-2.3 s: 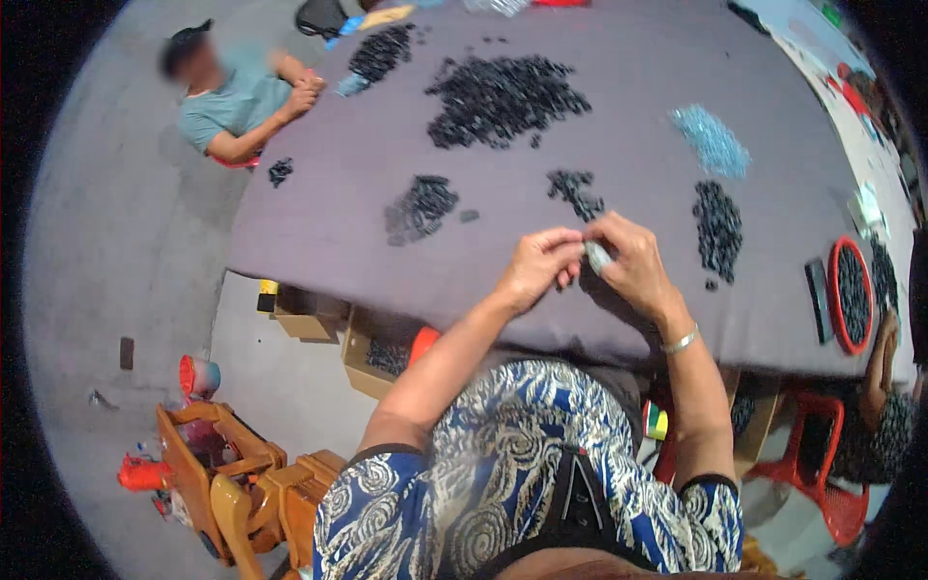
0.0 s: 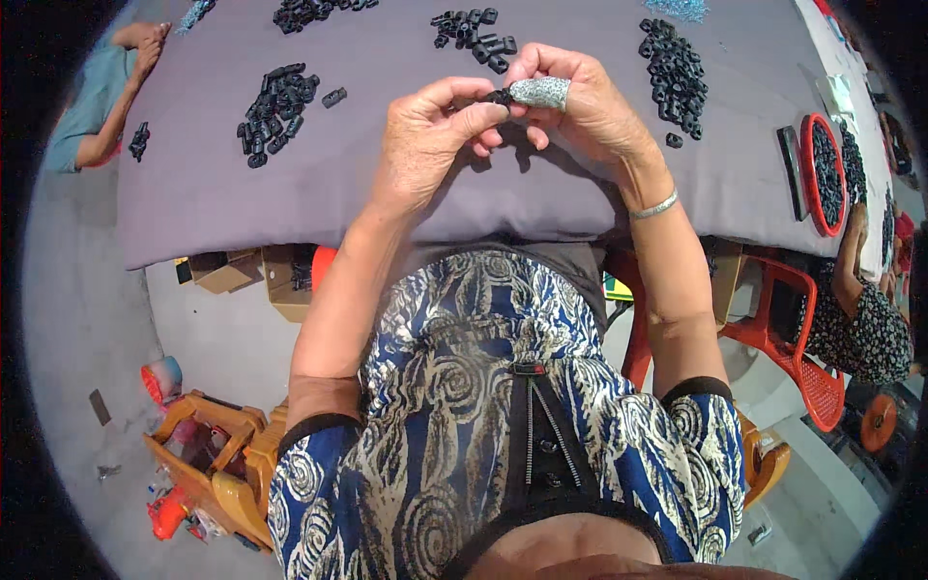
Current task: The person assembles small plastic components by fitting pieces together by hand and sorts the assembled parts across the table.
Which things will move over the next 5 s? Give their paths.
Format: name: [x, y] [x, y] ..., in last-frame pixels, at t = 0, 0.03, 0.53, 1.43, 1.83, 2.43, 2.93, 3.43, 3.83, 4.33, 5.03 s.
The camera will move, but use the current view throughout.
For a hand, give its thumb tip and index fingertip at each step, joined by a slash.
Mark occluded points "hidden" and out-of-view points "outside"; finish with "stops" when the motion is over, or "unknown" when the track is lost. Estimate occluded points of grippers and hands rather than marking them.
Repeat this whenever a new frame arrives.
small black plastic part: [499, 97] [499, 98] [503, 104] [501, 114] [502, 113] [498, 111] [485, 97] [487, 90] [483, 90] [485, 88] [486, 82]
gray knit thumb guard: [539, 93] [539, 93] [539, 104] [531, 113] [535, 116] [523, 119] [508, 107] [509, 102] [501, 108] [503, 106] [531, 79]
left hand: [497, 109]/[496, 92] [497, 109]/[496, 92] [498, 114]/[506, 104] [492, 118]/[509, 115] [497, 117]/[512, 114] [490, 115]/[505, 112] [480, 99]/[495, 100] [478, 96]/[495, 98] [480, 96]/[492, 100] [476, 92]/[488, 90] [472, 87]/[483, 81]
right hand: [518, 83]/[513, 88] [517, 84]/[513, 89] [516, 99]/[520, 104] [515, 111]/[519, 112] [523, 114]/[524, 111] [515, 114]/[513, 110] [505, 102]/[501, 91] [507, 102]/[499, 82] [496, 100]/[487, 82] [505, 100]/[486, 79] [511, 74]/[503, 74]

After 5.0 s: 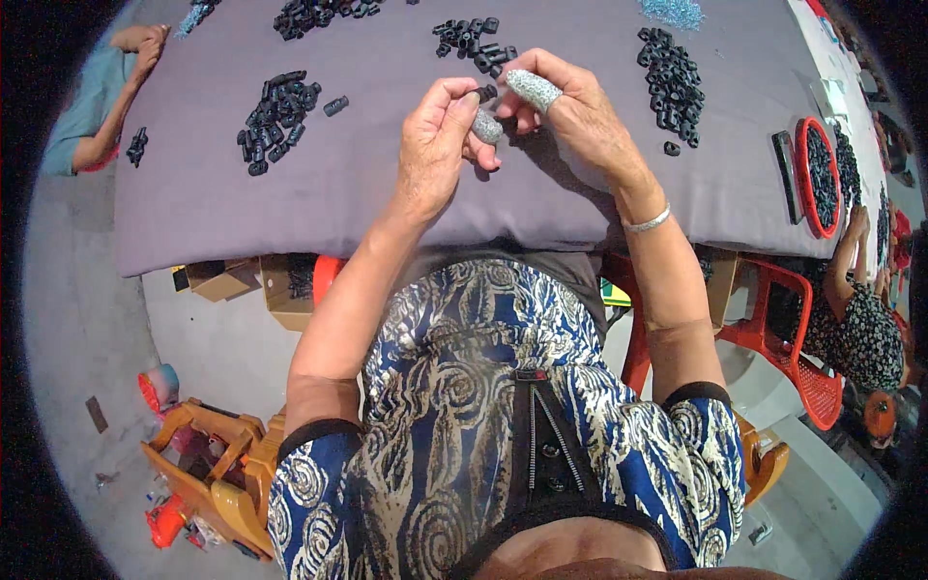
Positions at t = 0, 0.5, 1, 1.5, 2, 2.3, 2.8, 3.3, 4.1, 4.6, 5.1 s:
gray knit thumb guard: [532, 90] [500, 110] [500, 117] [537, 129] [542, 119] [529, 117] [517, 100] [511, 115] [504, 106] [502, 110] [496, 106]
left hand: [474, 98]/[484, 91] [471, 113]/[476, 94] [458, 120]/[470, 100] [497, 128]/[514, 109] [511, 124]/[506, 78] [509, 120]/[503, 74] [466, 96]/[461, 62] [371, 105]/[368, 90] [300, 102]/[290, 93] [302, 86]/[294, 76] [293, 86]/[288, 77]
right hand: [512, 85]/[505, 85] [485, 95]/[486, 145] [485, 97]/[499, 143] [523, 108]/[515, 145] [526, 106]/[501, 128] [511, 102]/[491, 132] [503, 91]/[499, 133] [507, 111]/[490, 118] [491, 104]/[486, 108] [487, 106]/[487, 110] [483, 100]/[484, 111]

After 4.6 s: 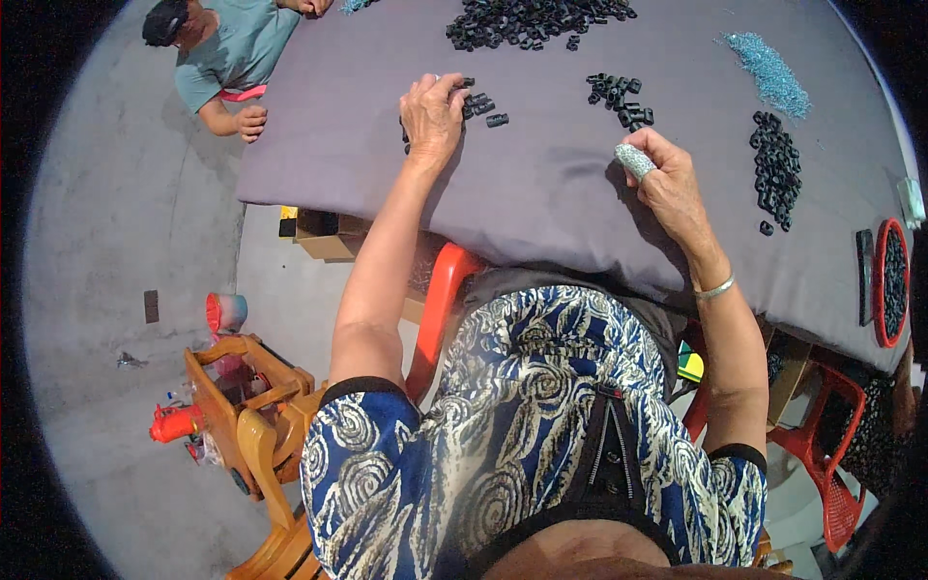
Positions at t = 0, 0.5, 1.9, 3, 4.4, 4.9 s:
bunch of assembled black plastic parts: [464, 106] [464, 106] [464, 106] [462, 104] [385, 181] hidden
gray knit thumb guard: [635, 161] [631, 156] [623, 174] [550, 164] [394, 209] [366, 245]
left hand: [465, 92]/[460, 81] [457, 89]/[454, 80] [603, 147]/[615, 159] [478, 109]/[440, 71] [391, 179]/[379, 164] [359, 230]/[354, 218]
right hand: [624, 154]/[623, 158] [622, 149]/[621, 158] [616, 163]/[615, 160] [537, 162]/[549, 98] [389, 199]/[365, 157] [365, 238]/[337, 209]

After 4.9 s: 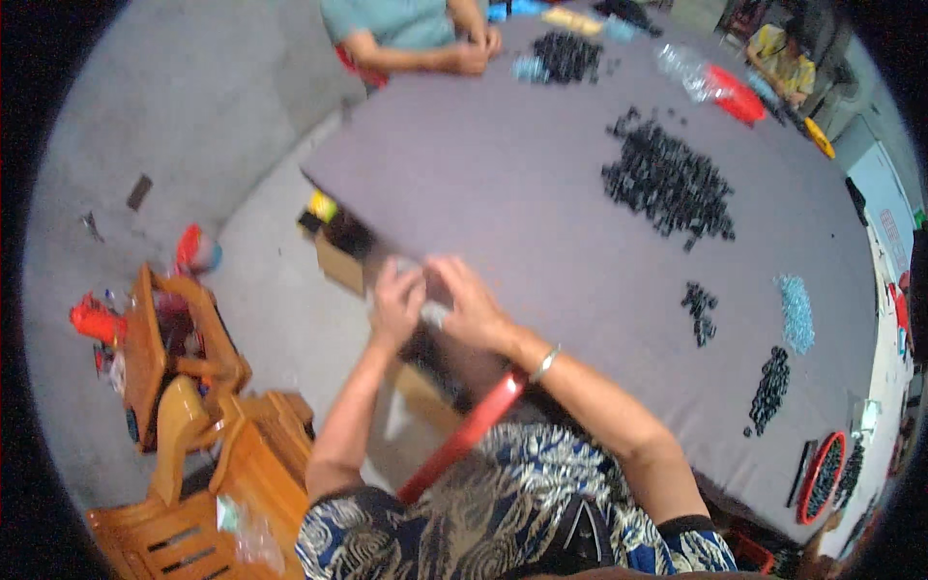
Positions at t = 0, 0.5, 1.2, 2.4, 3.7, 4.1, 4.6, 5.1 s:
gray knit thumb guard: [435, 313] [537, 279] [633, 326] [639, 326] [644, 329] [639, 327] [640, 325] [651, 325]
left hand: [418, 287]/[417, 272] [532, 257]/[532, 249] [639, 292]/[639, 289] [643, 295]/[642, 289] [648, 297]/[645, 298] [641, 297]/[636, 297] [645, 297]/[638, 296] [653, 316]/[653, 312]
right hand: [436, 306]/[427, 264] [526, 267]/[526, 265] [628, 318]/[639, 317] [633, 322]/[644, 329] [636, 321]/[641, 321] [634, 320]/[644, 328] [635, 318]/[645, 325] [644, 312]/[651, 319]

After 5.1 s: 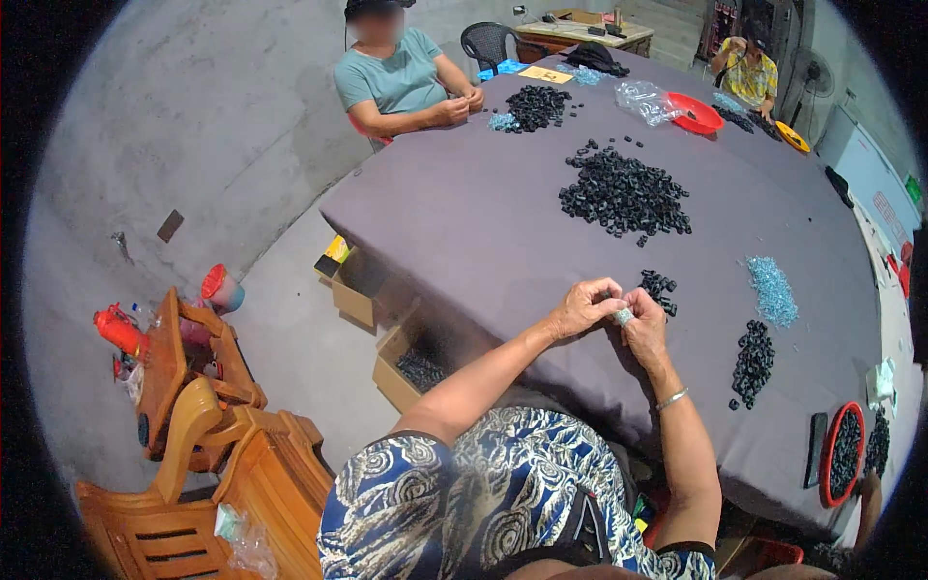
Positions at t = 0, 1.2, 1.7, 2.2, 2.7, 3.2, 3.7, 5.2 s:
gray knit thumb guard: [622, 315] [599, 314] [619, 317] [609, 181] [608, 187] [582, 240] [544, 98] hidden
left hand: [620, 303]/[621, 301] [606, 297]/[601, 310] [617, 282]/[610, 288] [584, 225]/[578, 232] [556, 199]/[570, 196] [549, 201]/[561, 198] [558, 214]/[563, 213] [580, 232]/[582, 230]
right hand: [615, 305]/[623, 311] [616, 304]/[625, 284] [623, 325]/[629, 327] [619, 190]/[616, 192] [618, 195]/[614, 194] [589, 256]/[588, 259] [544, 105]/[555, 116] [676, 131]/[673, 135]

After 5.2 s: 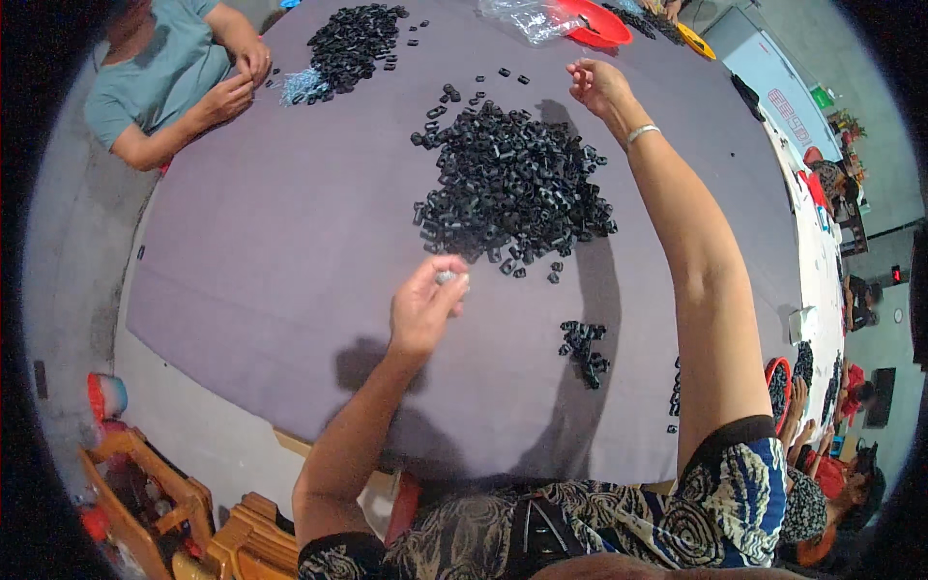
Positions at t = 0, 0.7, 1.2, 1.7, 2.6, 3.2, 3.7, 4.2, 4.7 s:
clear plastic bag: [529, 17] [528, 17] outside [436, 12] outside [485, 18] stops
left hand: [463, 280]/[463, 271] [463, 332]/[456, 310] [471, 330]/[466, 316] [464, 329]/[457, 315] [475, 324]/[468, 311] [476, 330]/[470, 315] [479, 314]/[473, 302] [448, 270]/[448, 270] [516, 378]/[513, 374]
right hand: [575, 60]/[570, 65] [564, 7]/[557, 18] outside outside outside [568, 61]/[580, 53] [614, 127]/[623, 132] [620, 284]/[624, 281] [596, 390]/[591, 390]

